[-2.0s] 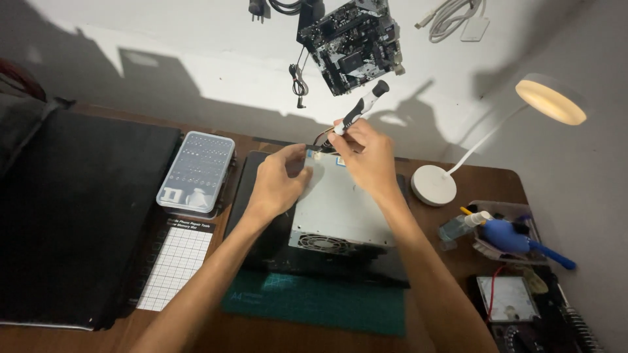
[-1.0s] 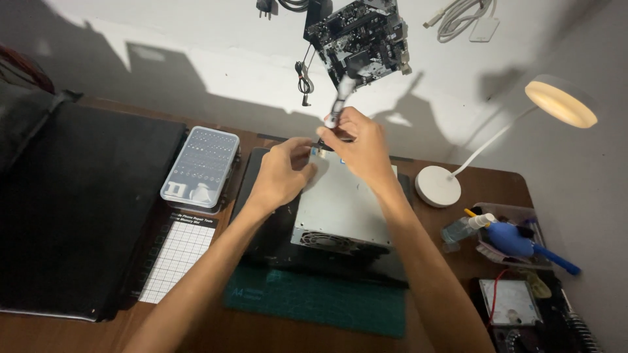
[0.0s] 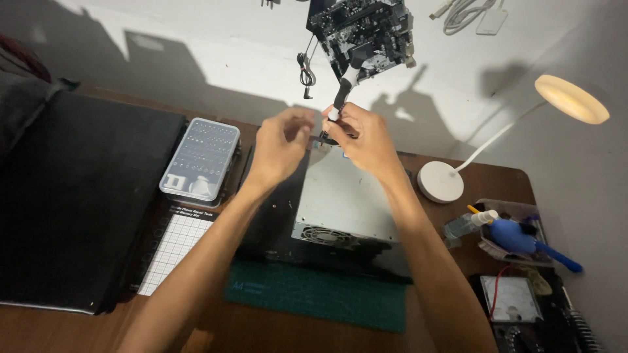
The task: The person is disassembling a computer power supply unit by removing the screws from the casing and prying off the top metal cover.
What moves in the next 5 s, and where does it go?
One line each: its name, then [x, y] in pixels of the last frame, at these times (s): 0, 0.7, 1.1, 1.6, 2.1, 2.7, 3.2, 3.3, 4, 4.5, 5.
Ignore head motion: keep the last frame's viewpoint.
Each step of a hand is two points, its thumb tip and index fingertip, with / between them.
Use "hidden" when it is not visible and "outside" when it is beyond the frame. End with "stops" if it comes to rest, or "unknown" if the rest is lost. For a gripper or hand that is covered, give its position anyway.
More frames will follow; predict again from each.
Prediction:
left hand: [306, 130]/[314, 120] [344, 100]/[351, 82] [344, 105]/[349, 86] [342, 98]/[346, 81] [344, 104]/[344, 86] [348, 111]/[345, 97] [350, 101]/[361, 80] [348, 99]/[351, 63] [354, 95]/[340, 70] [355, 97]/[354, 58] [361, 88]/[349, 90]
right hand: [327, 124]/[325, 115] [339, 127]/[333, 123] [338, 125]/[327, 120] [335, 125]/[324, 118] [337, 127]/[328, 125] [335, 127]/[345, 132] [345, 131]/[351, 139] [348, 132]/[350, 135] [347, 128]/[339, 129] [352, 131]/[339, 132] [330, 137]/[329, 124]

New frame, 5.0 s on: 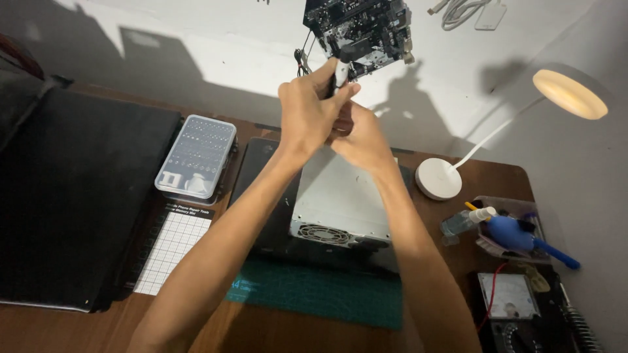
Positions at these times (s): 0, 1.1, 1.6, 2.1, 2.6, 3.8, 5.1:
left hand: [356, 84]/[343, 86] [347, 101]/[344, 78] [347, 102]/[331, 85] [341, 101]/[332, 90] [339, 96]/[351, 66] [346, 97]/[349, 63] [350, 101]/[347, 76]
right hand: [325, 134]/[324, 121] [342, 125]/[323, 110] [328, 123]/[335, 121] [320, 123]/[341, 116] [336, 125]/[331, 85] [327, 124]/[326, 103] [318, 129]/[322, 117]

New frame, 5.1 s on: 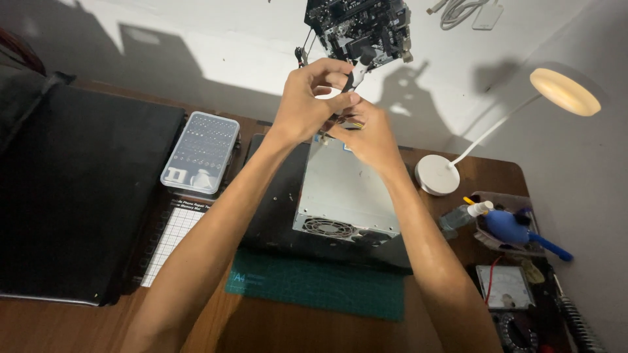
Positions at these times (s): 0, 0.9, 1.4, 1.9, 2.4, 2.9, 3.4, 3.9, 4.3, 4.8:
black and white screwdriver: [348, 86] [343, 88] [361, 93] [354, 90] [308, 103] [320, 111] [406, 127] hidden hidden hidden
small screw: hidden hidden hidden [312, 136] [281, 152] hidden hidden hidden hidden hidden
left hand: [355, 96]/[353, 73] [358, 98]/[335, 88] [329, 93]/[326, 67] [314, 151]/[315, 132] [284, 162]/[284, 154] [270, 199]/[269, 195] [290, 204]/[291, 162] [324, 195]/[314, 127] [321, 206]/[312, 130] [318, 156]/[311, 147]
right hand: [324, 124]/[326, 112] [328, 119]/[337, 118] [339, 116]/[336, 108] [327, 114]/[328, 106] [286, 131]/[286, 124] [297, 139]/[299, 131] [399, 141]/[402, 138] [393, 199]/[398, 189] [387, 217]/[401, 200] [382, 154]/[385, 158]

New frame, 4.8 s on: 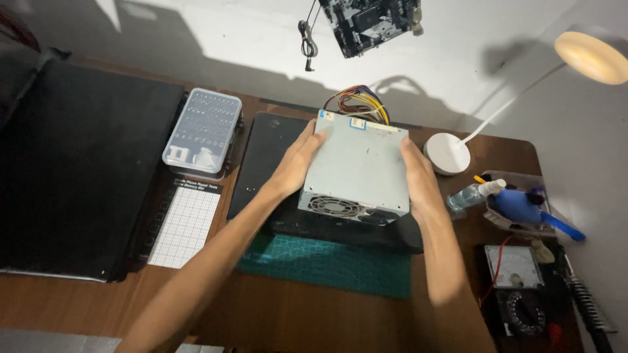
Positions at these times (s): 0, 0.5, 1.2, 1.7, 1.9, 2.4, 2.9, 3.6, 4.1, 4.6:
grey metal power supply cover: [358, 161] [358, 161] [356, 162] [353, 162] [352, 163] [354, 168] [350, 167] [350, 167] [346, 168] [345, 170]
power supply unit with fan and wires: [356, 177] [356, 177] [354, 178] [351, 177] [350, 179] [352, 184] [349, 182] stops
left hand: [325, 131]/[317, 123] [309, 123]/[321, 113] [320, 117]/[312, 117] [322, 118]/[315, 121] [322, 123]/[315, 120] [310, 113]/[312, 131] [305, 116]/[312, 124] [306, 116]/[317, 129] [304, 221]/[305, 112] [316, 221]/[308, 120]
right hand: [393, 126]/[394, 133] [423, 137]/[401, 131] [436, 116]/[406, 129] [413, 117]/[408, 136] [390, 114]/[391, 127] [323, 137]/[352, 124] [333, 108]/[354, 124] [346, 111]/[356, 126] [332, 111]/[347, 125] [306, 101]/[329, 120]

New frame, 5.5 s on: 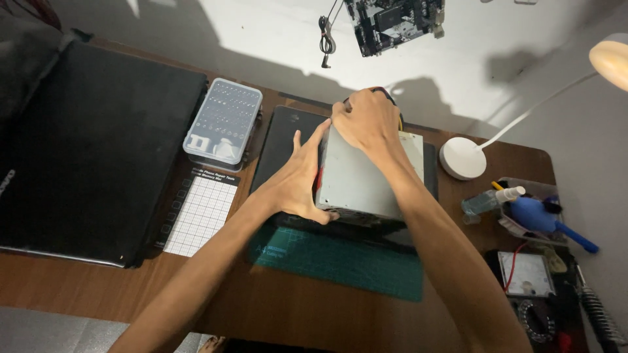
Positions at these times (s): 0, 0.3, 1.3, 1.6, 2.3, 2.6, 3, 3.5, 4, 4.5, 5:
grey metal power supply cover: [369, 169] [369, 167] [373, 172] [375, 174] [377, 176] [376, 175] [375, 170] [386, 167] [394, 162] [393, 158] [399, 129]
power supply unit with fan and wires: [368, 184] [369, 183] [373, 184] [375, 186] [375, 189] [374, 188] [373, 185] [376, 191] [379, 198] [375, 211] [370, 179]
left hand: [336, 220]/[334, 119] [334, 220]/[330, 118] [337, 227]/[322, 122] [337, 225]/[323, 117] [336, 226]/[323, 122] [337, 227]/[323, 116] [339, 225]/[326, 115] [334, 227]/[327, 118] [341, 222]/[324, 111] [363, 209]/[351, 98] [363, 154]/[349, 75]
right hand: [348, 112]/[357, 127] [347, 111]/[355, 124] [320, 105]/[345, 119] [318, 103]/[342, 127] [337, 116]/[347, 126] [335, 114]/[345, 125] [331, 116]/[348, 132] [350, 97]/[369, 119] [412, 146]/[424, 105] [433, 130]/[438, 126] [443, 98]/[446, 98]

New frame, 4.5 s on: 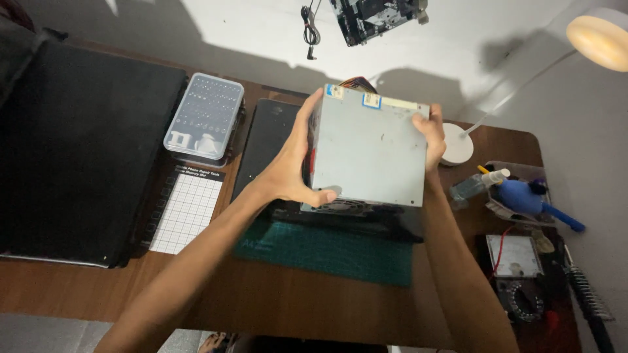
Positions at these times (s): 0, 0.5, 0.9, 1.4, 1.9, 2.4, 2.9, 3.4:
grey metal power supply cover: [371, 146] [375, 116] [392, 81] [342, 79] [215, 92] [171, 122] [117, 123] [65, 121]
power supply unit with fan and wires: [358, 201] [352, 169] stops
left hand: [341, 199]/[323, 87] [336, 143]/[321, 64] [337, 95]/[329, 25] [296, 110]/[267, 20] [202, 149]/[109, 52] [217, 174]/[62, 129] [177, 158]/outside [129, 149]/outside
right hand: [410, 117]/[416, 112] [418, 83]/[423, 84] [447, 51]/[442, 54] [384, 34]/[381, 33] [234, 31]/[234, 25] [154, 50]/[156, 35] [82, 59]/[100, 47] [13, 62]/[35, 48]

